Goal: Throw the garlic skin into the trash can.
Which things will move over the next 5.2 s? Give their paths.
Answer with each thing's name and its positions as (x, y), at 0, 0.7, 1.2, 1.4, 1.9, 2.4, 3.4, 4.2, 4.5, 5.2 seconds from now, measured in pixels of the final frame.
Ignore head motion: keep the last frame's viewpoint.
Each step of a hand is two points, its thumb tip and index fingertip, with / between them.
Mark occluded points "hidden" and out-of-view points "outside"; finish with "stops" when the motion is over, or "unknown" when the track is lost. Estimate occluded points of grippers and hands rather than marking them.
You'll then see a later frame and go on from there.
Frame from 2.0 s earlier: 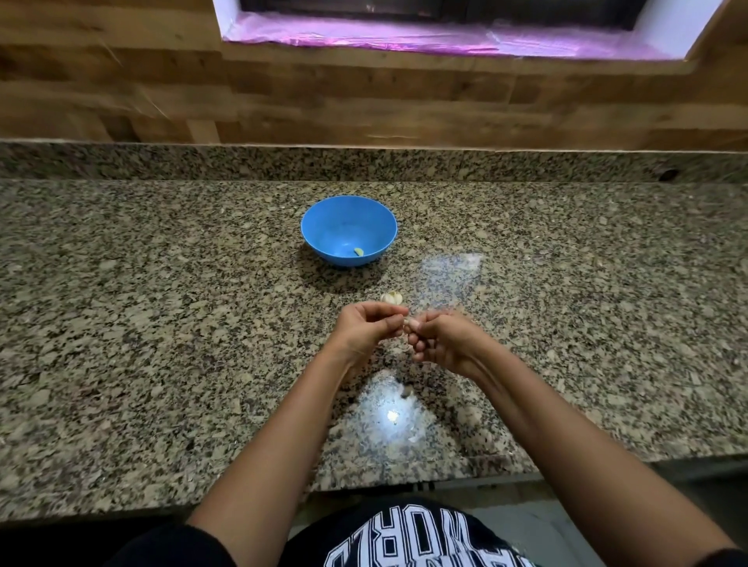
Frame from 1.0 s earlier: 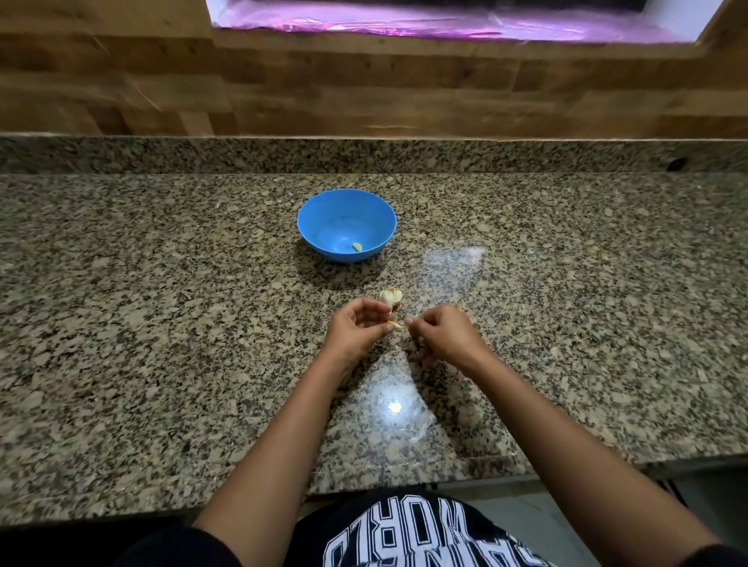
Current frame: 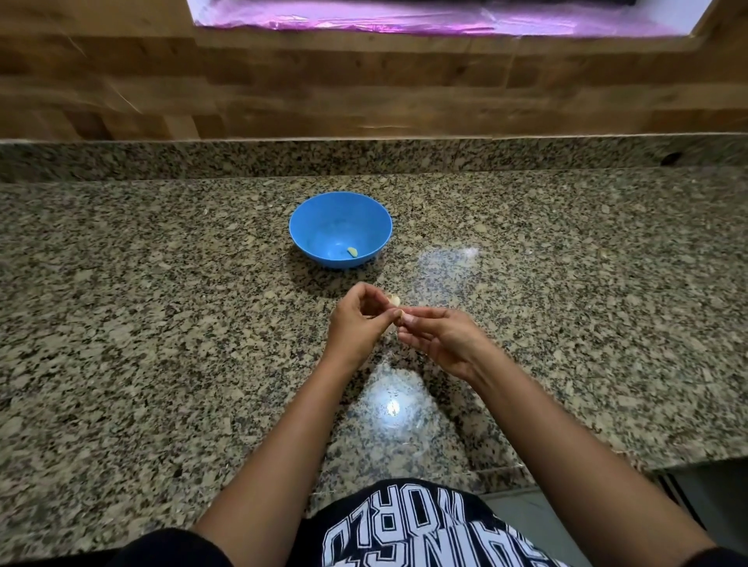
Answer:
left hand: (398, 311)/(387, 303) (392, 313)/(380, 309) (387, 319)/(391, 318) (381, 329)/(390, 329) (399, 311)/(401, 310) (399, 316)/(399, 317) (387, 318)/(389, 332) (398, 310)/(404, 309) (396, 311)/(402, 311) (387, 328)/(386, 324)

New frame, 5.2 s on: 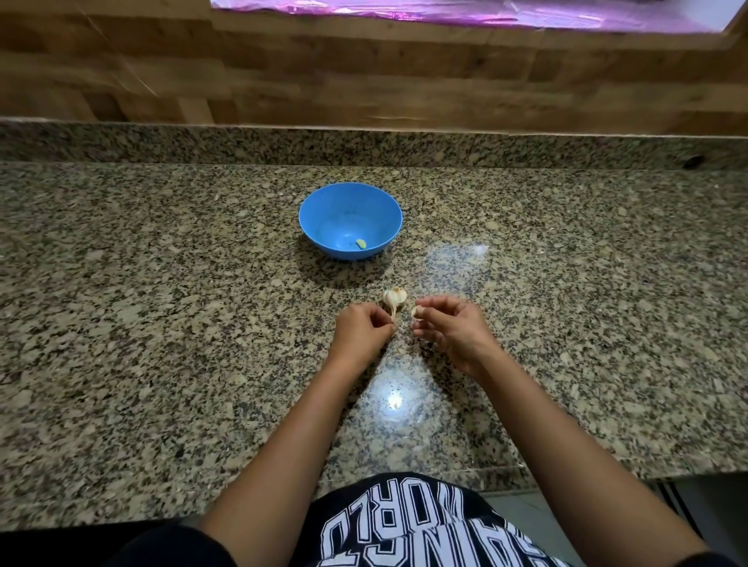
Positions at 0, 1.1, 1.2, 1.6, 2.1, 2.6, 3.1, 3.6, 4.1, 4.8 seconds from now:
small garlic clove: (416, 311) (406, 315) (406, 315) (399, 308) (366, 307) (333, 306) stops
papery garlic skin pieces: hidden hidden hidden hidden (368, 304) (366, 304) (408, 319) (453, 335) (502, 352) (485, 365)
left hand: (392, 322)/(391, 318) (402, 310)/(400, 312) (404, 310)/(400, 312) (397, 305)/(395, 309) (339, 322)/(340, 325) (345, 337)/(348, 329) (361, 343)/(371, 336) (375, 365)/(384, 350) (481, 399)/(431, 324) (424, 411)/(430, 392)
right hand: (419, 312)/(415, 307) (406, 320)/(401, 311) (405, 319)/(400, 311) (407, 310)/(402, 309) (365, 305)/(366, 303) (372, 303)/(361, 292) (385, 354)/(416, 308) (407, 384)/(399, 376) (511, 358)/(506, 348) (487, 370)/(484, 362)

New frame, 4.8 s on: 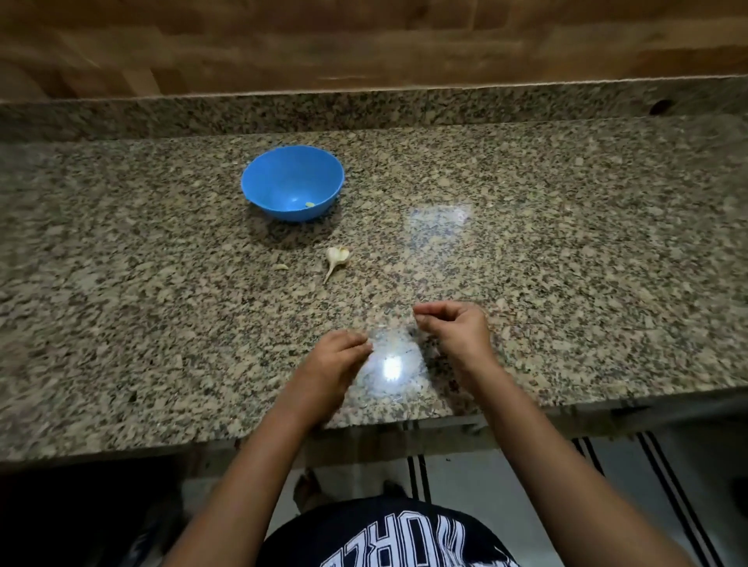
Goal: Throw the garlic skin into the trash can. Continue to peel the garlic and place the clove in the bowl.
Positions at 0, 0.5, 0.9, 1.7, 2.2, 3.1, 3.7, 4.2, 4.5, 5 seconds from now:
small garlic clove: (283, 267) (283, 267) hidden hidden hidden hidden hidden (301, 184) (285, 210) (285, 210)
papery garlic skin pieces: (415, 311) (248, 341) outside hidden hidden hidden hidden hidden hidden hidden
left hand: (362, 357)/(370, 341) (218, 352)/(216, 344) outside outside outside (14, 295)/(17, 294) (279, 266)/(281, 257) (297, 178)/(290, 169) (312, 222)/(311, 217) (336, 256)/(335, 243)
right hand: (417, 316)/(413, 307) (254, 350)/(245, 342) outside outside outside (63, 277)/(55, 271) (324, 234)/(319, 227) (340, 211)/(336, 204) (354, 228)/(348, 218) (348, 254)/(345, 243)

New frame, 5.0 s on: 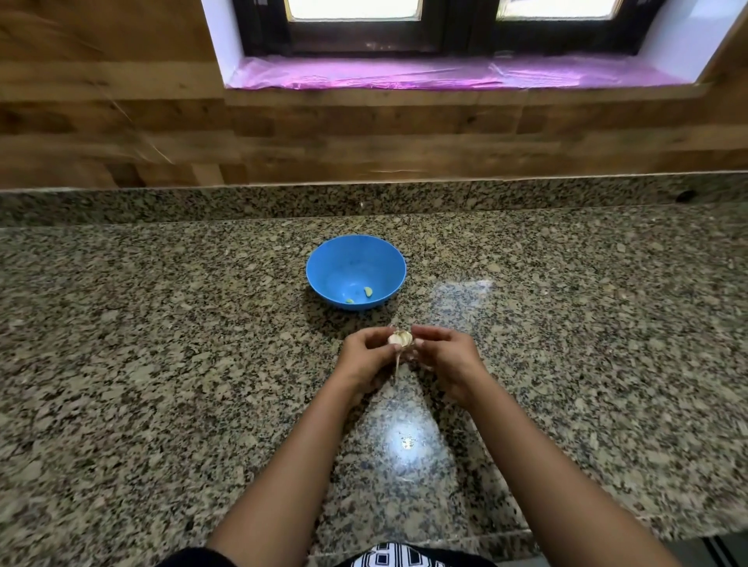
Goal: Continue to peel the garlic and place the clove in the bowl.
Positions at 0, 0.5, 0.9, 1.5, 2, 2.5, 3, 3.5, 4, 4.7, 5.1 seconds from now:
garlic bulb with stem: (401, 340) (397, 328) (393, 325) (387, 328) (393, 331) (388, 333) (382, 339) (373, 350) (364, 348) stops
small garlic clove: hidden hidden hidden hidden hidden hidden (348, 337) (364, 341) (391, 356) (404, 364) (404, 366)
left hand: (402, 348)/(397, 333) (395, 333)/(395, 324) (397, 327)/(392, 317) (393, 328)/(384, 316) (396, 334)/(388, 322) (387, 329)/(378, 325) (349, 334)/(352, 331) (360, 346)/(362, 341) (394, 358)/(394, 353) (394, 365)/(392, 352) (402, 392)/(398, 368)
right hand: (415, 347)/(409, 333) (400, 334)/(396, 325) (393, 330)/(391, 317) (389, 333)/(384, 322) (391, 335)/(390, 324) (385, 336)/(383, 326) (378, 336)/(378, 327) (373, 341)/(369, 339) (397, 356)/(395, 357) (413, 362)/(409, 358) (422, 384)/(419, 382)

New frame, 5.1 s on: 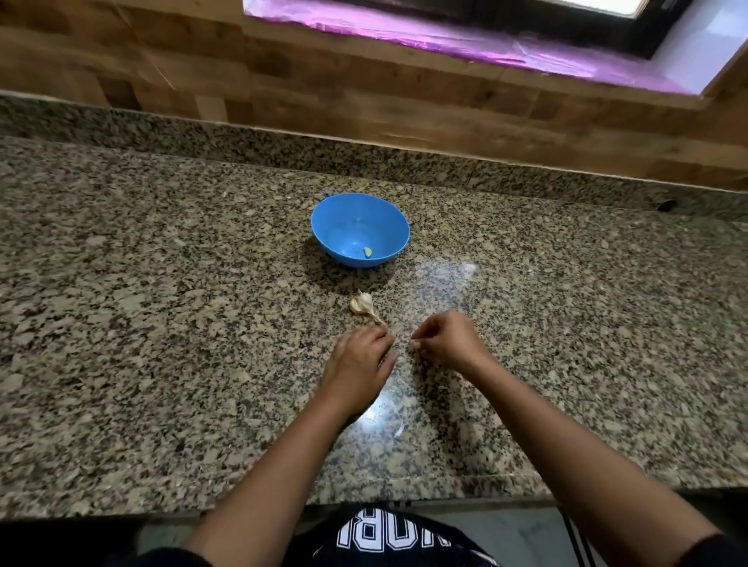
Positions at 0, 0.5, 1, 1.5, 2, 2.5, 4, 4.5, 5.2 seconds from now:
small garlic clove: (400, 323) (399, 325) (398, 327) (391, 329) (393, 336) hidden (408, 331) stops
left hand: (395, 348)/(392, 326) (391, 346)/(392, 326) (394, 325)/(395, 320) (386, 325)/(389, 328) (387, 338)/(389, 335) (363, 322)/(364, 318) (406, 314)/(411, 325) (405, 322)/(404, 335) (409, 317)/(412, 331)
right hand: (414, 342)/(412, 340) (423, 342)/(414, 345) (397, 327)/(402, 318) (394, 329)/(402, 315) (404, 342)/(406, 320) (415, 335)/(404, 334) (415, 330)/(411, 336) (413, 332)/(409, 342) (416, 327)/(408, 333)

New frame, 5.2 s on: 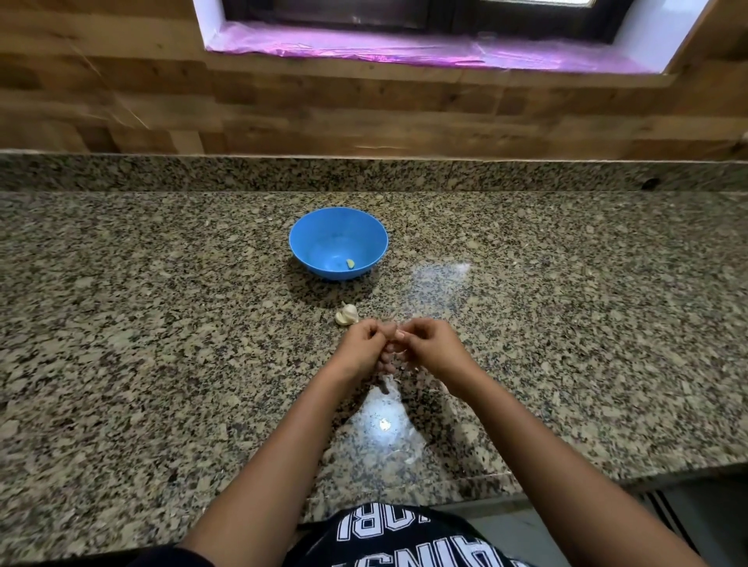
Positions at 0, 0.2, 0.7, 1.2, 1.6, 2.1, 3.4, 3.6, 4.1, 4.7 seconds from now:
left hand: (393, 324)/(397, 337) (396, 327)/(399, 335) (366, 324)/(368, 331) (392, 328)/(394, 326) (396, 334)/(398, 341) (383, 329)/(387, 343) (395, 334)/(397, 335) (396, 337)/(399, 337) (402, 337)/(393, 326) (396, 339)/(381, 323)
right hand: (399, 333)/(392, 340) (399, 336)/(391, 335) (404, 329)/(403, 330) (399, 336)/(396, 335) (402, 350)/(402, 347) (403, 344)/(393, 341) (403, 339)/(400, 337) (404, 338)/(403, 339) (405, 336)/(405, 336) (402, 331)/(398, 332)

